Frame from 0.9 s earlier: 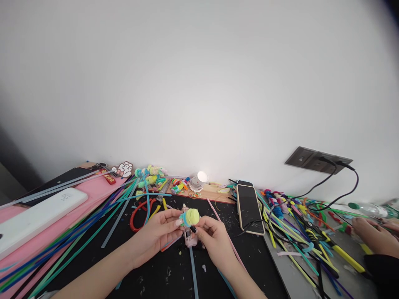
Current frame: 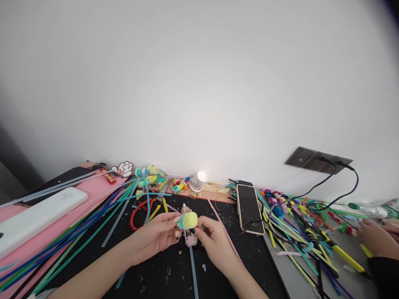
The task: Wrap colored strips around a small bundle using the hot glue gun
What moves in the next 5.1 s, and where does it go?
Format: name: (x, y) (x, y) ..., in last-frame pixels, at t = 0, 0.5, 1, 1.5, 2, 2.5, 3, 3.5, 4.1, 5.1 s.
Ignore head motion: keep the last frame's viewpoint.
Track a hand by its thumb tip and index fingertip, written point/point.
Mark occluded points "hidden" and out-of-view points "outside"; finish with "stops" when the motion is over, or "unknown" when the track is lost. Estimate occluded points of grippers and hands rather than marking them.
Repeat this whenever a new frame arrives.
yellow and blue pipe cleaner bundle: (188, 221) (187, 248) (188, 242) (185, 219) (188, 220) (192, 236) (192, 241) (187, 216) (189, 224) (190, 238)
left hand: (181, 219)/(187, 218) (185, 239)/(183, 240) (186, 239)/(182, 239) (183, 223)/(178, 223) (184, 214)/(181, 221) (188, 227)/(189, 230) (186, 240)/(185, 244) (183, 218)/(177, 222) (183, 218)/(180, 225) (187, 232)/(188, 237)
right hand: (191, 227)/(192, 236) (187, 240)/(194, 244) (193, 225)/(201, 237) (193, 233)/(192, 243) (190, 237)/(193, 255) (193, 232)/(192, 239) (201, 230)/(199, 235) (195, 232)/(188, 237) (188, 233)/(188, 240) (195, 227)/(194, 235)

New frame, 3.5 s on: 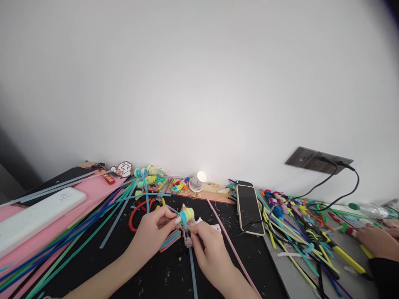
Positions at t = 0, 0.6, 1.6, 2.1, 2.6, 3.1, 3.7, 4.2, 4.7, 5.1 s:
yellow and blue pipe cleaner bundle: (186, 217) (188, 225) (189, 239) (189, 231) (188, 228) (188, 226) (185, 221) (182, 222) (185, 240) (187, 242)
left hand: (182, 219)/(176, 223) (182, 218)/(179, 225) (186, 233)/(187, 238) (187, 228)/(186, 220) (187, 227)/(188, 221) (187, 234)/(189, 221) (187, 225)/(186, 221) (184, 227)/(185, 218) (186, 248)/(192, 242) (190, 254)/(190, 242)
right hand: (194, 233)/(187, 238) (187, 234)/(187, 241) (194, 228)/(193, 236) (198, 228)/(190, 232) (198, 224)/(194, 233) (199, 223)/(196, 233) (197, 231)/(191, 234) (199, 232)/(193, 241) (195, 233)/(198, 246) (194, 232)/(195, 244)

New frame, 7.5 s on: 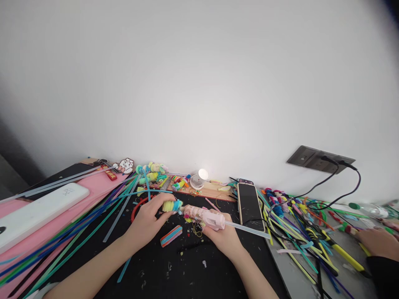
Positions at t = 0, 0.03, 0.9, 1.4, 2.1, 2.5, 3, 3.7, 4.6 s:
yellow and blue pipe cleaner bundle: (172, 206) (172, 206) (173, 207) (172, 207) (173, 208) (173, 209) (173, 209) (171, 206) (182, 223)
pink hot glue gun: (206, 218) (206, 218) (209, 214) (205, 218) (208, 214) (208, 214) (208, 213) (205, 212) (195, 212)
left hand: (171, 208)/(174, 202) (171, 208)/(174, 201) (171, 210)/(175, 204) (171, 209)/(174, 202) (171, 210)/(175, 204) (171, 210)/(176, 205) (172, 211)/(176, 205) (170, 208)/(173, 201) (182, 226)/(185, 219)
right hand: (203, 225)/(203, 229) (203, 225)/(203, 228) (207, 222)/(201, 221) (203, 227)/(197, 223) (205, 223)/(199, 220) (204, 222)/(196, 214) (204, 221)/(198, 209) (205, 216)/(206, 221) (194, 227)/(191, 231)

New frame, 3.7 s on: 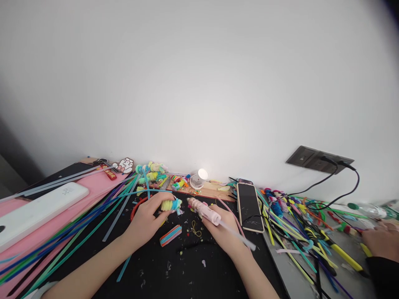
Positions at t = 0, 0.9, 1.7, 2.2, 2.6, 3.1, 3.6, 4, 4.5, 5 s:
yellow and blue pipe cleaner bundle: (171, 205) (182, 222) (183, 225) (184, 228) stops
pink hot glue gun: (205, 212) (195, 211) stops
left hand: (170, 208)/(173, 201) (182, 226)/(185, 218) (182, 224)/(186, 224) (181, 226)/(186, 228) (180, 227)/(188, 229) (179, 227)/(187, 230) (181, 231)/(186, 233) (183, 230)/(183, 235) stops
right hand: (205, 216)/(205, 221) (194, 226)/(191, 231) (191, 223)/(190, 233) (192, 227)/(191, 238) (191, 227)/(192, 237) (192, 228)/(193, 236) (192, 225)/(194, 232) (189, 227)/(193, 234) stops

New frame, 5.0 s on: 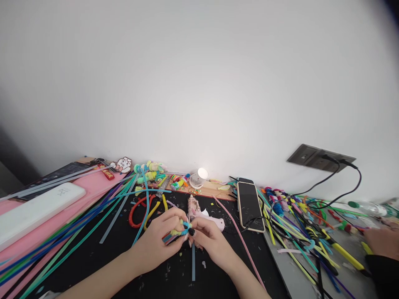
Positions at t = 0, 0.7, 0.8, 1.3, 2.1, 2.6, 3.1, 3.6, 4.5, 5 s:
left hand: (181, 231)/(180, 238) (182, 232)/(184, 236) (182, 230)/(185, 236) (183, 228)/(191, 217) (183, 229)/(189, 225) (184, 229)/(189, 225) (184, 229)/(188, 225) (184, 229)/(190, 225) (185, 230)/(191, 229) (184, 230)/(190, 229)
right hand: (189, 232)/(190, 238) (190, 227)/(195, 237) (191, 226)/(195, 237) (191, 225)/(197, 239) stops

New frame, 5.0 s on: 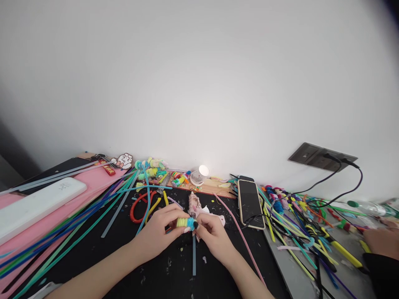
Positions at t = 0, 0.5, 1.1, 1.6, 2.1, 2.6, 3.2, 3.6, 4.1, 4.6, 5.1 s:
right hand: (192, 222)/(200, 237) (192, 223)/(200, 237) (193, 224)/(202, 237) (195, 225)/(202, 238) (197, 227)/(202, 238) stops

